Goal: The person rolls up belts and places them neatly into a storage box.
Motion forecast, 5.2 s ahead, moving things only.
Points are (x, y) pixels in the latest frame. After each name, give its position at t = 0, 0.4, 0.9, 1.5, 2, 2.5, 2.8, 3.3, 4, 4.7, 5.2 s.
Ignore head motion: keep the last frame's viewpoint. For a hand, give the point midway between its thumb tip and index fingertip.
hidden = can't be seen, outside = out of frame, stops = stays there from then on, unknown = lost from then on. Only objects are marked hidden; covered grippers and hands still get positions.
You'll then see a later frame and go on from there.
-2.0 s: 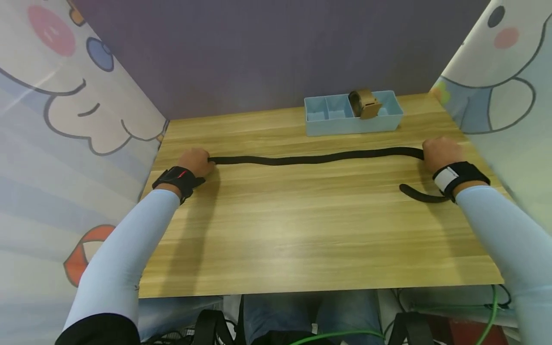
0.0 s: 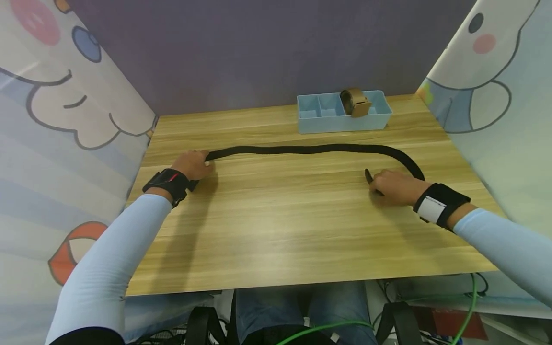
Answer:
left hand: (205, 156) (206, 156) (208, 157) (278, 168) (315, 187) (328, 203) (329, 204) (333, 201) (345, 196) (346, 200) unknown
right hand: (379, 197) (379, 190) (368, 189) (361, 186) (350, 180) (349, 177) (350, 176) (346, 175) (344, 175) (353, 156) unknown

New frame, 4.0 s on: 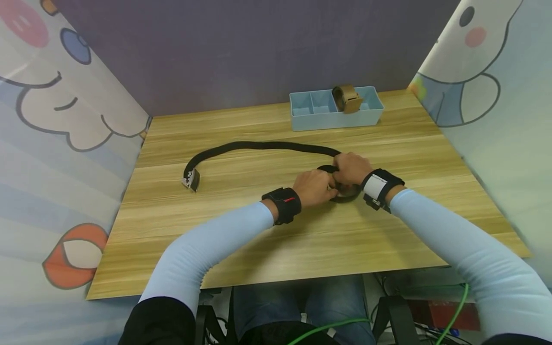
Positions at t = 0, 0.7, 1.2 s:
right hand: (336, 171) (345, 153) unknown

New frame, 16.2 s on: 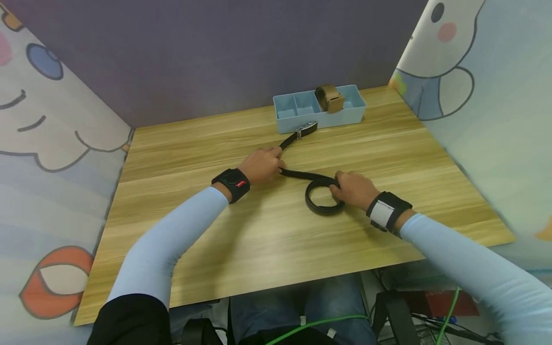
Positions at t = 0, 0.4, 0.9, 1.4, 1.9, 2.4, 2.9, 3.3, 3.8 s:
black belt with silver buckle: (317, 180) (321, 179) (319, 180) (316, 175) (313, 173) (311, 169) (310, 167) (310, 166) hidden
left hand: (283, 168) (270, 171) (268, 188) (267, 183) (269, 180) (267, 179) (272, 176) (280, 170) unknown
right hand: (337, 188) (344, 186) (344, 183) (344, 179) (343, 175) (341, 170) stops

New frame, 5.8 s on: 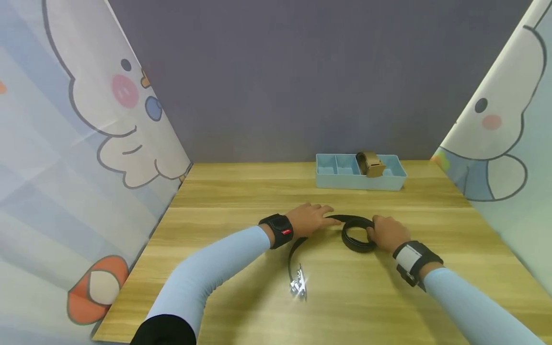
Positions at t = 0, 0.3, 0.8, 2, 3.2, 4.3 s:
black belt with silver buckle: (345, 226) (346, 227) (347, 232) (356, 222) (347, 236) (321, 239)
left hand: (330, 228) (330, 229) (344, 237) (351, 243) (343, 241) (308, 243)
right hand: (376, 235) (377, 236) (378, 237) (351, 252) (325, 303) (394, 279)

